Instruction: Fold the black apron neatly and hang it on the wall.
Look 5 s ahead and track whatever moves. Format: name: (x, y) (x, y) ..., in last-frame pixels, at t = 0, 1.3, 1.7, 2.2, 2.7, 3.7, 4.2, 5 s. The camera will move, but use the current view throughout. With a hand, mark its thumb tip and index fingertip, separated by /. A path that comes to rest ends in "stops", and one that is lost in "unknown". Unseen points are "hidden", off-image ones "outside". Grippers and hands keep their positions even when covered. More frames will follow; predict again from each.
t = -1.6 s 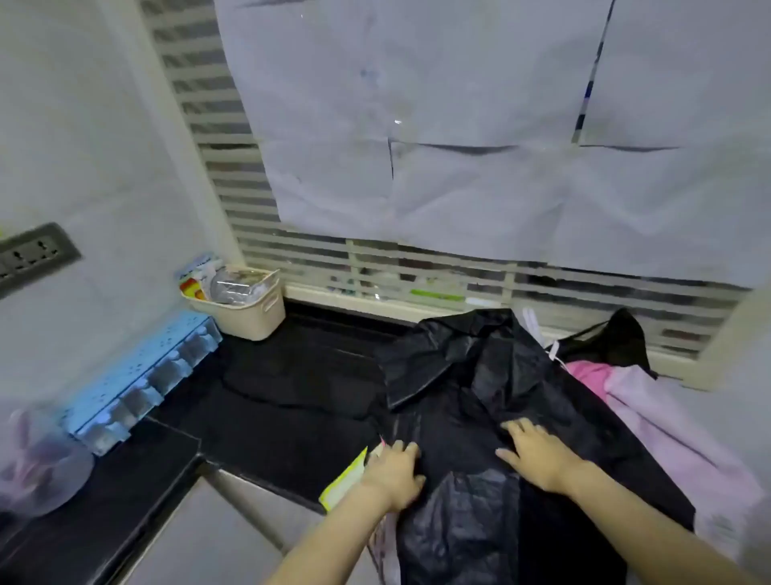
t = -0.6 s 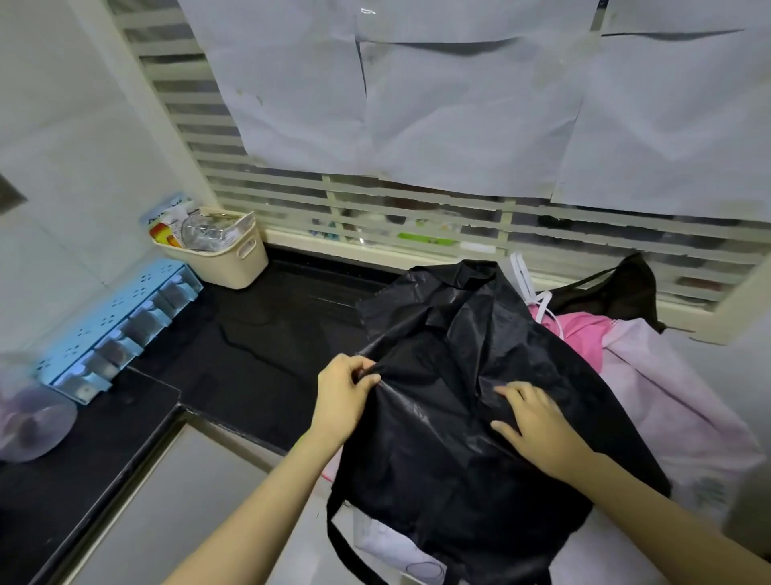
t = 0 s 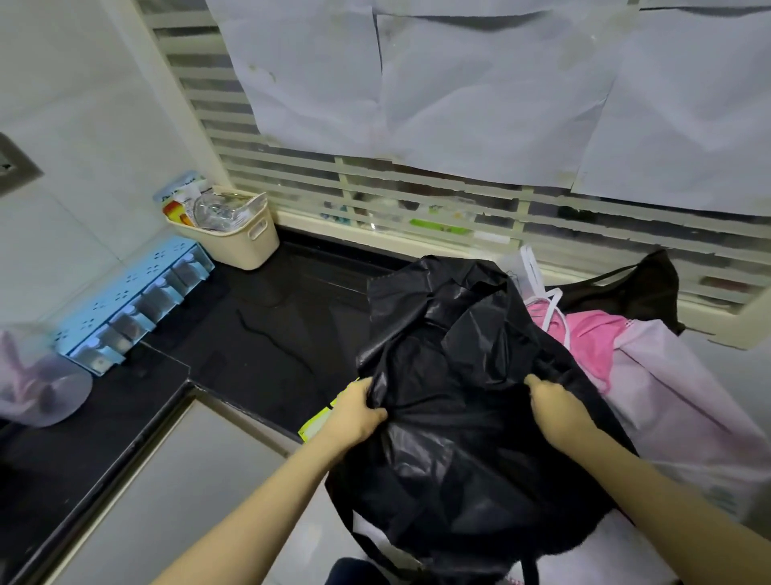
black apron with gold print: (464, 410) (302, 325) (287, 334) (273, 372) (144, 476) outside outside (333, 362)
left hand: (379, 412)/(387, 392) (361, 350)/(363, 322) (320, 331)/(345, 323) (232, 382)/(226, 349) (39, 508)/(54, 495) outside outside (118, 284)/(129, 283)
right hand: (541, 394)/(528, 383) (365, 307)/(364, 295) (368, 319)/(352, 314) (321, 325)/(299, 317) (221, 437)/(210, 422) outside (283, 569)/outside (387, 248)/(389, 224)

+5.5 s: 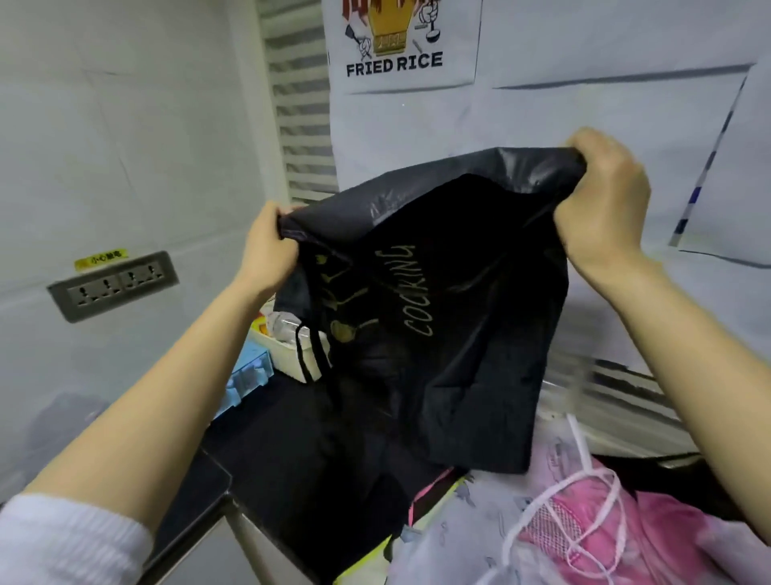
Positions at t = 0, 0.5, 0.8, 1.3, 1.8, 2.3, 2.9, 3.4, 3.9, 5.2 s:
black apron with gold print: (446, 308) (390, 437) (406, 487) (411, 534) (407, 510) (475, 514) (501, 568) outside outside (520, 531)
left hand: (285, 233)/(291, 228) (284, 417)/(309, 404) (285, 492)/(323, 487) (334, 512)/(347, 496) (467, 501)/(478, 470) (480, 537)/(478, 499) outside/(515, 572) outside outside/(526, 569) (496, 436)/(497, 428)
right hand: (593, 197)/(566, 173) (517, 401)/(498, 393) (496, 581)/(488, 536) (506, 526)/(511, 511) (539, 516)/(560, 524) (648, 475)/(648, 469) outside outside outside (597, 430)/(592, 428)

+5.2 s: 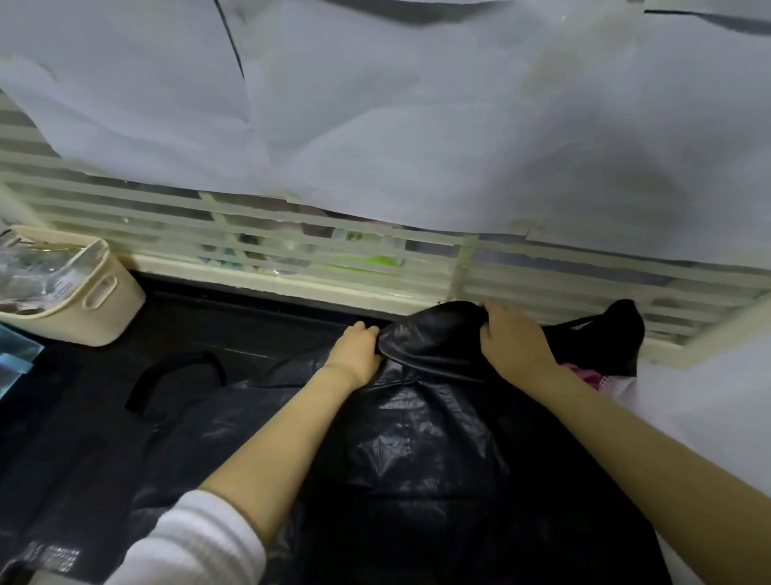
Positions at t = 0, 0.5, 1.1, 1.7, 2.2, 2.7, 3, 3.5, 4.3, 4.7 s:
black apron with gold print: (416, 458) (418, 472) (433, 562) (456, 584) (441, 555) (449, 474) (438, 467) (442, 465) (467, 535) (448, 562)
left hand: (377, 350)/(377, 336) (378, 325)/(377, 320) (358, 475)/(362, 471) (375, 494)/(375, 491) (338, 442)/(339, 435) (351, 371)/(354, 317) (369, 465)/(376, 403) (363, 466)/(370, 404) (390, 508)/(398, 501) outside
right hand: (489, 320)/(483, 317) (495, 339)/(501, 331) (585, 484)/(547, 468) (529, 491)/(513, 474) (507, 431)/(515, 433) (526, 362)/(536, 312) (469, 461)/(469, 396) (489, 404)/(482, 395) (551, 550)/(514, 512) outside

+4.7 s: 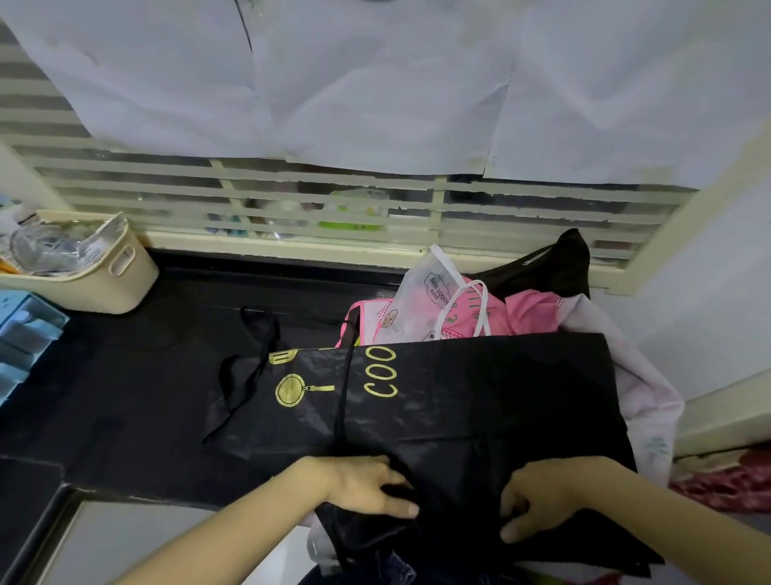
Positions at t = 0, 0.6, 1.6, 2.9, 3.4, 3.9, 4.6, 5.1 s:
black apron with gold print: (440, 440) (437, 436) (407, 429) (382, 441) (371, 436) (356, 424) (347, 410) (356, 426)
left hand: (416, 508)/(410, 487) (295, 453)/(287, 452) (237, 364)/(240, 355) (241, 364)/(241, 344) (236, 329)/(238, 340) (206, 308)/(197, 305) (208, 283)/(199, 300) (163, 341)/(156, 334)
right hand: (503, 532)/(502, 513) (408, 431)/(397, 392) (336, 347)/(345, 343) (288, 381)/(297, 378) (261, 357)/(271, 329) (265, 337)/(268, 332) (306, 298)/(292, 298) (254, 311)/(259, 303)

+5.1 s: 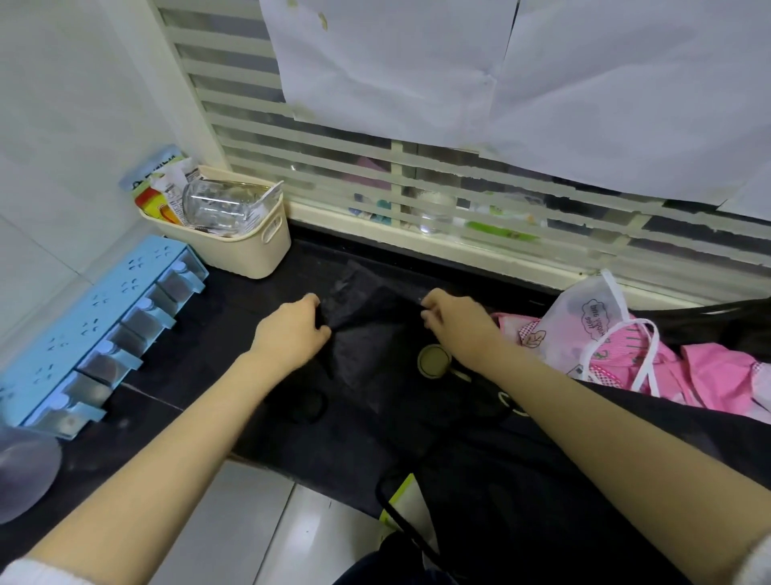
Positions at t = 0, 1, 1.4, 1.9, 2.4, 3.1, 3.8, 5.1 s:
black apron with gold print: (530, 464) (574, 490) (578, 489) (611, 498) (620, 490) (619, 494) (629, 510) (627, 503)
left hand: (327, 323)/(319, 315) (459, 423)/(460, 392) (652, 520)/(642, 479) (638, 513)/(631, 469) (691, 545)/(684, 495) outside/(705, 582) outside outside/(679, 496)
right hand: (422, 311)/(422, 302) (716, 465)/(728, 429) outside outside outside outside outside outside

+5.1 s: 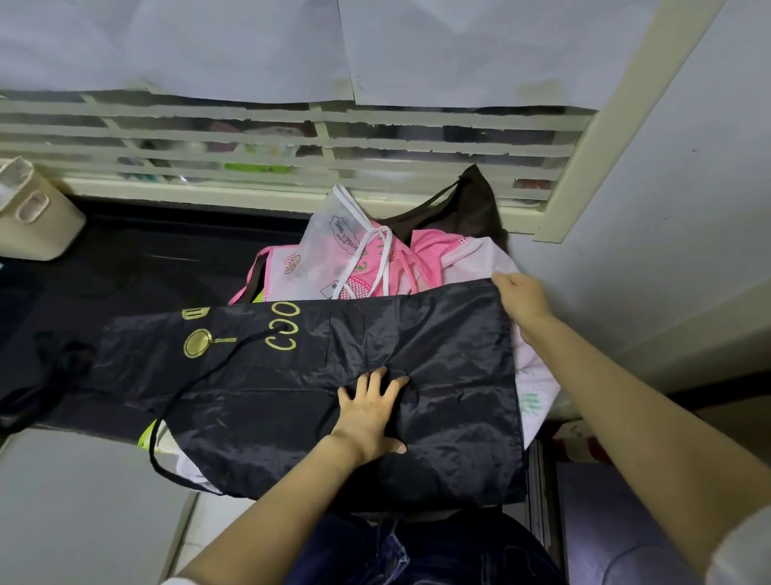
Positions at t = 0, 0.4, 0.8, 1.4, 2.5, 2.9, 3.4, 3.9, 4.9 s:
black apron with gold print: (343, 386) (341, 389) (344, 392) (340, 396) (337, 396) (333, 391) (333, 395) (316, 408) (321, 384)
left hand: (403, 446)/(404, 373) (405, 445)/(406, 372) (422, 472)/(418, 424) (343, 540)/(373, 477) (262, 446)/(268, 427) (189, 410)/(188, 397) (171, 503)/(166, 516) (221, 458)/(209, 460) (247, 473)/(271, 439)
right hand: (496, 271)/(489, 292) (492, 348)/(492, 362) (515, 392)/(516, 388) (453, 502)/(433, 441) (343, 457)/(325, 413) (300, 443)/(300, 397) (316, 450)/(300, 392) (273, 507)/(280, 451) (430, 459)/(411, 430)

